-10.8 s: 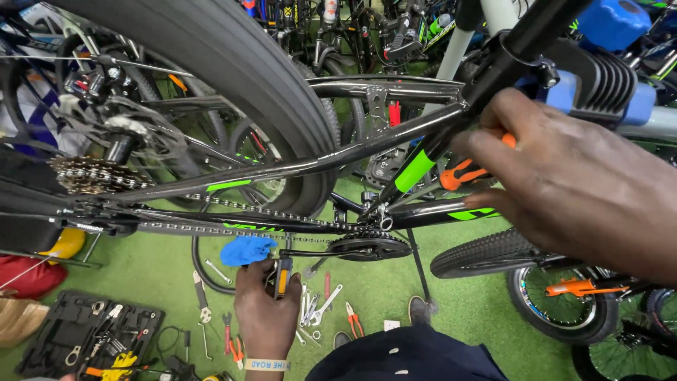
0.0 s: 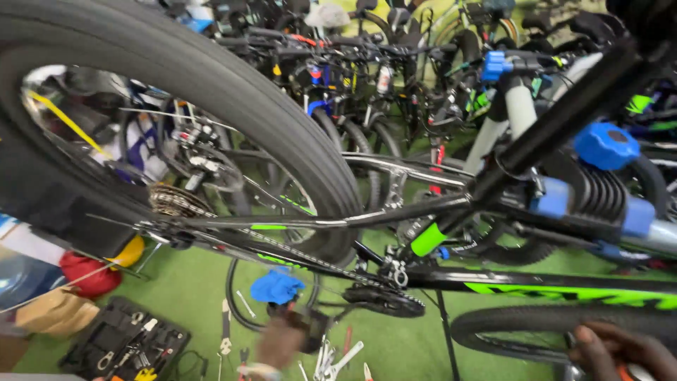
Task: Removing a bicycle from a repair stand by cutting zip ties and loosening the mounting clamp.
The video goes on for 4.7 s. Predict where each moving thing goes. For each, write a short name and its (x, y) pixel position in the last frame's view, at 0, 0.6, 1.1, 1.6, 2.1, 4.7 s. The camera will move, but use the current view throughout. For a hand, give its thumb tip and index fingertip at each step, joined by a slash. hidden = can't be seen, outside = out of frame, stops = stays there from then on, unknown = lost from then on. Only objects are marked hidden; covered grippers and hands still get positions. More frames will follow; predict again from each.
orange and black screwdriver: (626, 373) outside outside outside outside outside
black bicycle pedal and crank: (311, 330) (380, 354) (397, 354) stops
left hand: (320, 318)/(313, 328) (386, 350)/(384, 355) (334, 362)/(324, 366) outside outside outside
right hand: (584, 327)/(587, 327) (551, 338)/(553, 334) (444, 368)/(451, 357) outside outside outside

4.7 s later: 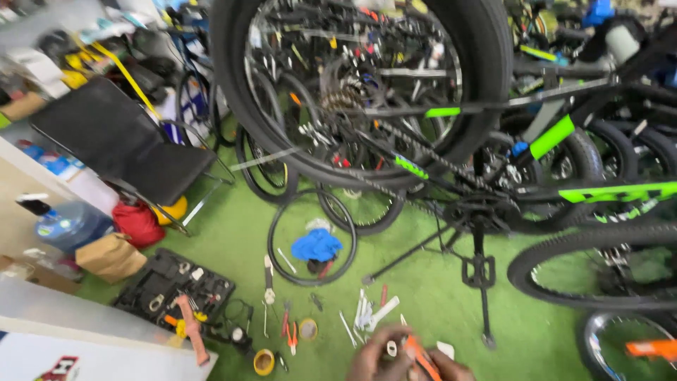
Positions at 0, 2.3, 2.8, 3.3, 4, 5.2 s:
orange and black screwdriver: (421, 358) (356, 292) stops
orange-handled cutting pliers: (292, 336) (285, 334) (281, 333) (340, 301) (407, 254) (322, 188)
right hand: (415, 361)/(411, 378) (296, 335)/(290, 330) (285, 339)/(286, 334) (353, 312)/(349, 308) (407, 268)/(397, 277) (321, 214)/(319, 220)

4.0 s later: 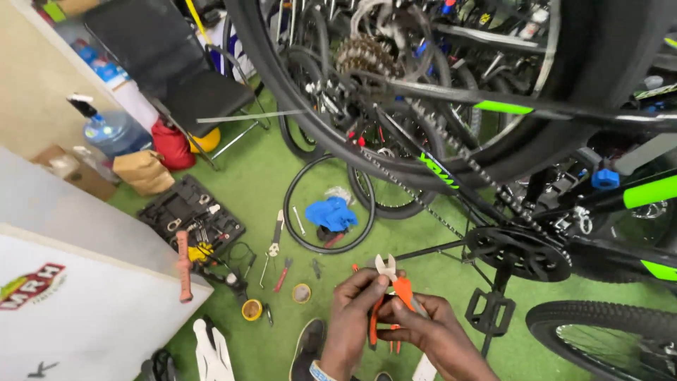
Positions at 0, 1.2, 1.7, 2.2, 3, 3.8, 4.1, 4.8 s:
orange-handled cutting pliers: (392, 292) (308, 185) (302, 180) (309, 162) (320, 165) (316, 155) (310, 150) (308, 148)
thin silver gear cable: (249, 116) (249, 116) (249, 116) (249, 116) (287, 108) (291, 109) (281, 106) (278, 108)
left hand: (387, 278)/(395, 281) (310, 168)/(316, 171) (293, 161)/(294, 166) (312, 156)/(303, 143) (294, 107)/(302, 100) (283, 117)/(292, 120) (278, 113)/(283, 118) (278, 115)/(285, 120)
right hand: (392, 302)/(378, 307) (303, 206)/(300, 212) (300, 198)/(295, 196) (292, 207)/(310, 160) (344, 166)/(310, 186) (298, 165)/(301, 157) (297, 160)/(299, 154) (298, 152)/(299, 148)

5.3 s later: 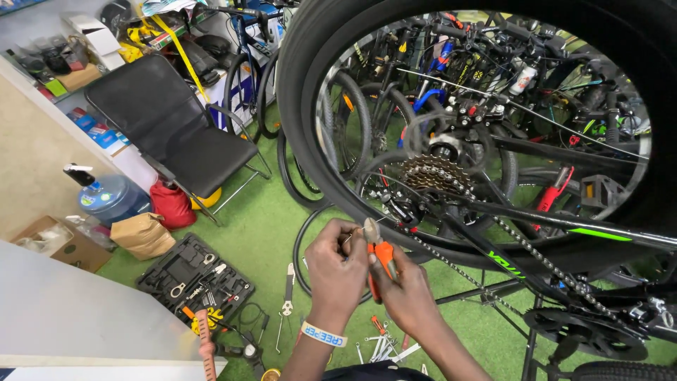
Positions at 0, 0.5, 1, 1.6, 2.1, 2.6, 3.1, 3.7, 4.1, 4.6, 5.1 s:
right hand: (372, 259)/(368, 258) (365, 268)/(359, 249) (359, 270)/(357, 241) (364, 269)/(361, 242) (364, 268)/(360, 246) (364, 269)/(362, 252) (366, 265)/(364, 246) (367, 258)/(366, 252) (365, 258)/(366, 255) (361, 263)/(372, 269) (355, 250)/(356, 257)

